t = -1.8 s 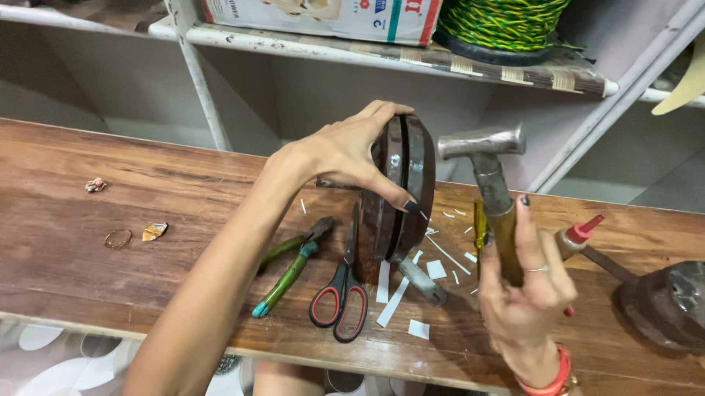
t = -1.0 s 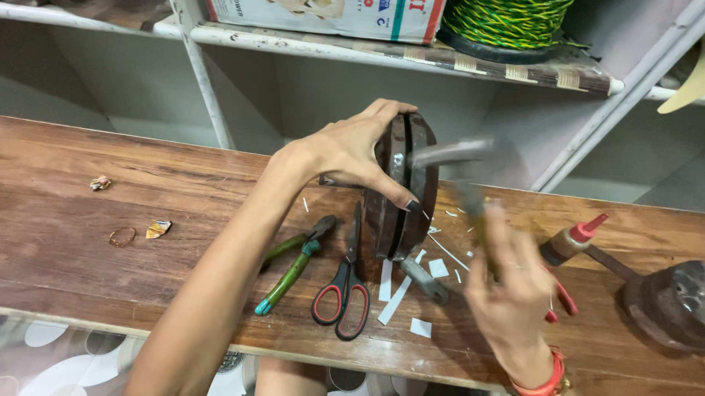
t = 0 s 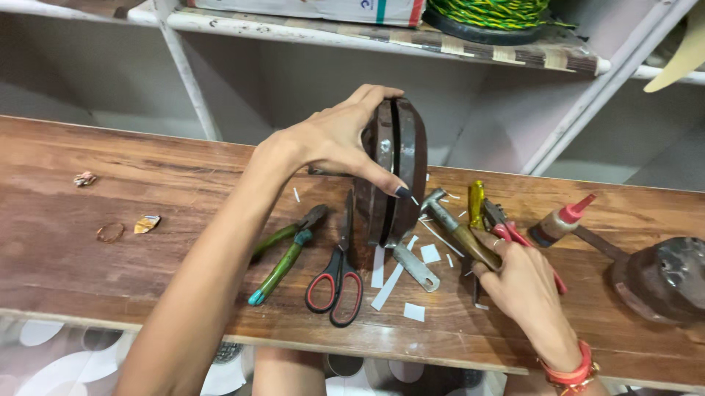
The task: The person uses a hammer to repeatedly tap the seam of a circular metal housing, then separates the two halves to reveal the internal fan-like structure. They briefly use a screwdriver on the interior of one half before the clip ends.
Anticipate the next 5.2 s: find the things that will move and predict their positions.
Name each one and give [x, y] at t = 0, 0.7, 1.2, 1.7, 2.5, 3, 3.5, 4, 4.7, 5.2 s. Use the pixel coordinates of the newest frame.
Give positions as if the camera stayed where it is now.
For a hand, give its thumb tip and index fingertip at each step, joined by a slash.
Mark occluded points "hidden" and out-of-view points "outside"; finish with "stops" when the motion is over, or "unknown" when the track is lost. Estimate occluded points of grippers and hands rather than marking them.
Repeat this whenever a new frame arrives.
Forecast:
steel hammer with wooden handle: [465, 238] hidden hidden [463, 296] [455, 262] [538, 222] [480, 227] [439, 226] [454, 218] [444, 219]
dark brown circular metal fan motor housing: [390, 173] [394, 171] [397, 171] [408, 199] [409, 192] [406, 190] stops
left hand: [390, 194]/[395, 92] [380, 251]/[355, 122] [395, 249]/[348, 131] [402, 265]/[350, 150] [404, 240]/[419, 128] [401, 226]/[419, 115] [403, 220]/[417, 113] [403, 217]/[417, 109] [403, 210]/[412, 109] [404, 210]/[416, 107]
right hand: [480, 267]/[476, 233] [393, 234]/[438, 146] [398, 230]/[437, 144] [414, 232]/[432, 154] [447, 268]/[471, 267] [503, 247]/[531, 202] [464, 246]/[493, 195] [445, 256]/[461, 200] [464, 244]/[485, 189] [455, 251]/[467, 192]

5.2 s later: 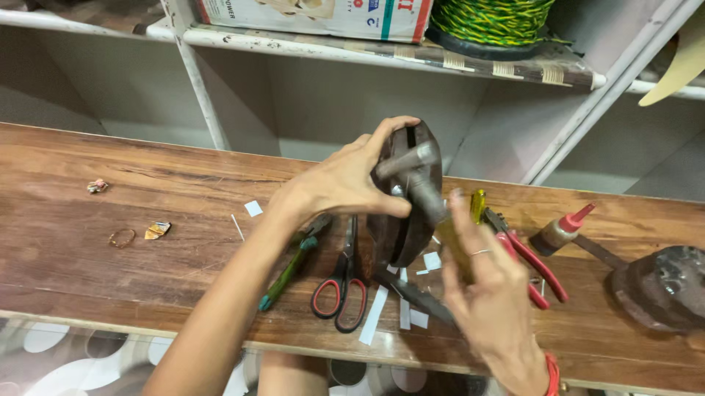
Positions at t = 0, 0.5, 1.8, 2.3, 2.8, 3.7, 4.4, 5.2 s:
steel hammer with wooden handle: [444, 225] [500, 225] [476, 227] [455, 219] [479, 222] [515, 232] [494, 221] [487, 225]
right hand: [455, 257]/[466, 199] [490, 240]/[522, 190] [461, 252]/[482, 195] [461, 254]/[473, 195] [478, 248]/[504, 194] [489, 245]/[536, 194] [489, 248]/[514, 195] [481, 247]/[509, 195]

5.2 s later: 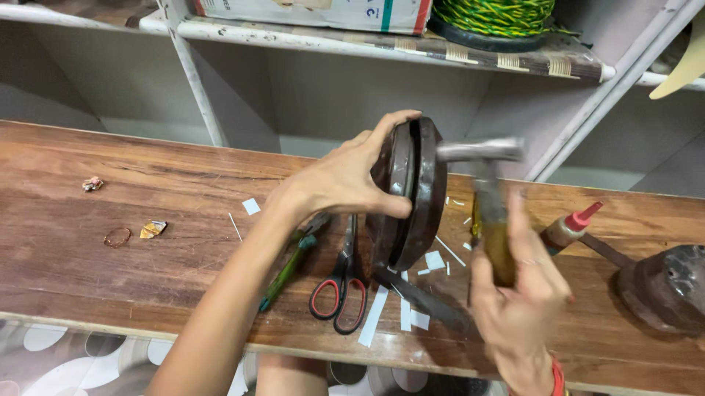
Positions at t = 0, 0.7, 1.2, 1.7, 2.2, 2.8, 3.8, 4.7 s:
steel hammer with wooden handle: [493, 224] [465, 218] [487, 220] [521, 225] [518, 223] [460, 215] [466, 215] [492, 219]
right hand: [488, 247]/[518, 193] [470, 253]/[488, 191] [490, 245]/[513, 189] [497, 244]/[538, 191] [495, 246]/[528, 190] [472, 248]/[482, 185] [474, 245]/[486, 185] [487, 247]/[514, 188]

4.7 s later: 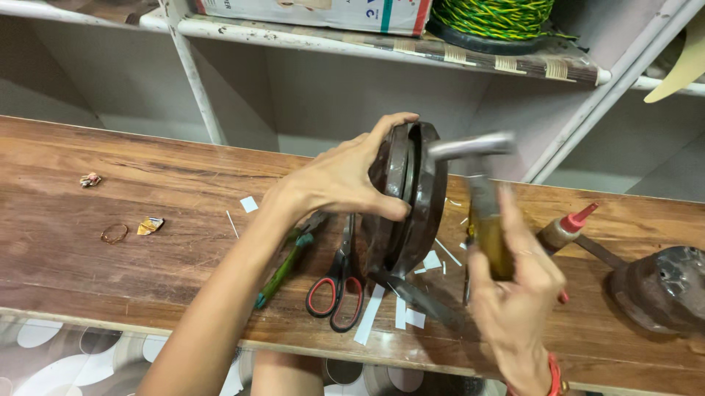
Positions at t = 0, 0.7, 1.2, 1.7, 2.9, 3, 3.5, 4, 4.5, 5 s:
steel hammer with wooden handle: [488, 220] [471, 252] [473, 274] stops
dark brown circular metal fan motor housing: [407, 200] [403, 203] [402, 204] [399, 204] [396, 207] [398, 203] [409, 193] [416, 215] [414, 208] [417, 206]
left hand: [398, 219]/[412, 116] [397, 222]/[413, 117] [396, 226]/[417, 120] [386, 217]/[422, 121] [372, 276]/[367, 180] [380, 274]/[371, 178] [390, 254]/[383, 153] [417, 218]/[395, 171] [417, 208]/[395, 122] [416, 240]/[418, 141]
right hand: [484, 248]/[510, 190] [474, 269]/[477, 233] [402, 227]/[409, 205] [404, 213]/[404, 204] [377, 272]/[406, 186] [382, 267]/[409, 180] [405, 239]/[421, 149] [425, 189]/[417, 130] [418, 160]/[412, 123] [425, 148]/[413, 116]

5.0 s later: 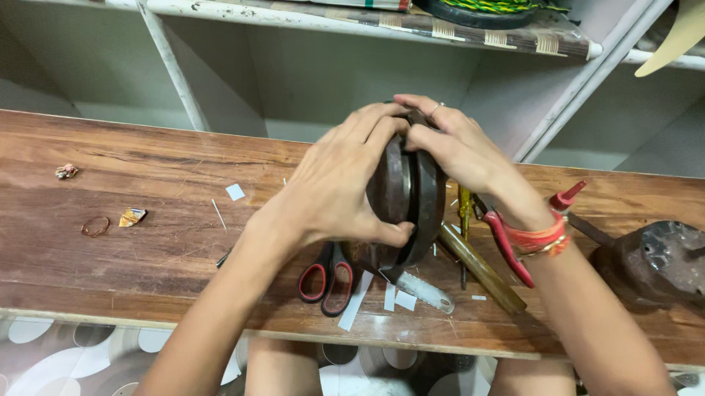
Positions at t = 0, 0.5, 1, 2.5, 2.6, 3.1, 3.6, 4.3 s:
steel hammer with wooden handle: [463, 250] [466, 256] [532, 225] [522, 242] [462, 242] [468, 236] [523, 242] [515, 246]
left hand: [403, 226]/[402, 123] [395, 221]/[400, 127] [393, 216]/[401, 122] [398, 222]/[398, 114] [398, 221]/[398, 114] [399, 218]/[395, 112] stops
right hand: [410, 131]/[398, 98] [457, 261]/[466, 244] [515, 244]/[522, 218] [511, 256]/[496, 230] [455, 257]/[462, 227] [459, 252]/[449, 235] [510, 254]/[489, 239] [498, 255]/[479, 237]

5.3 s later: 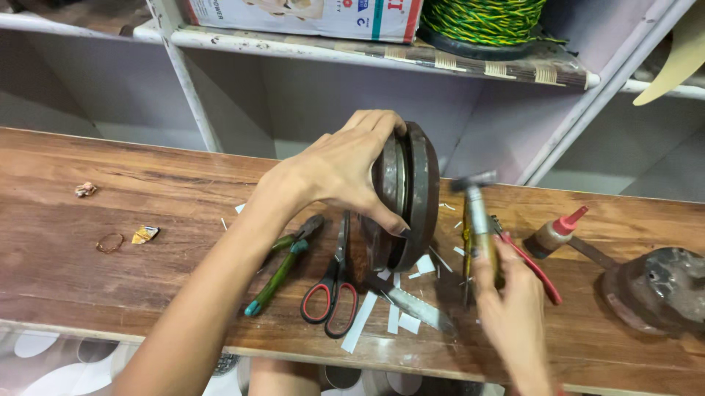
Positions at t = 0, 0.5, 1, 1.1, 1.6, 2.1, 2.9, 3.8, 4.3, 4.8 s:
steel hammer with wooden handle: [483, 242] [474, 289] [474, 289] [474, 289] [474, 289] [474, 289] [498, 258] [475, 250] [539, 256] [460, 254]
dark brown circular metal fan motor housing: [400, 197] [402, 197] [400, 201] [399, 202] [405, 199] [411, 207] [413, 194] stops
left hand: [396, 230]/[399, 130] [396, 233]/[398, 128] [398, 265]/[365, 175] [394, 270]/[367, 181] [409, 241]/[383, 153] [403, 220]/[424, 124] [415, 229]/[408, 134] [415, 226]/[410, 126] [415, 226]/[409, 126] [410, 227]/[406, 122]
right hand: [483, 255]/[491, 241] [433, 270]/[470, 198] [397, 266]/[432, 185] [396, 267]/[431, 185] [402, 243]/[431, 160] [421, 194]/[428, 142] [476, 260]/[471, 251] [467, 289]/[495, 245] [488, 282]/[533, 245] [454, 286]/[481, 242]

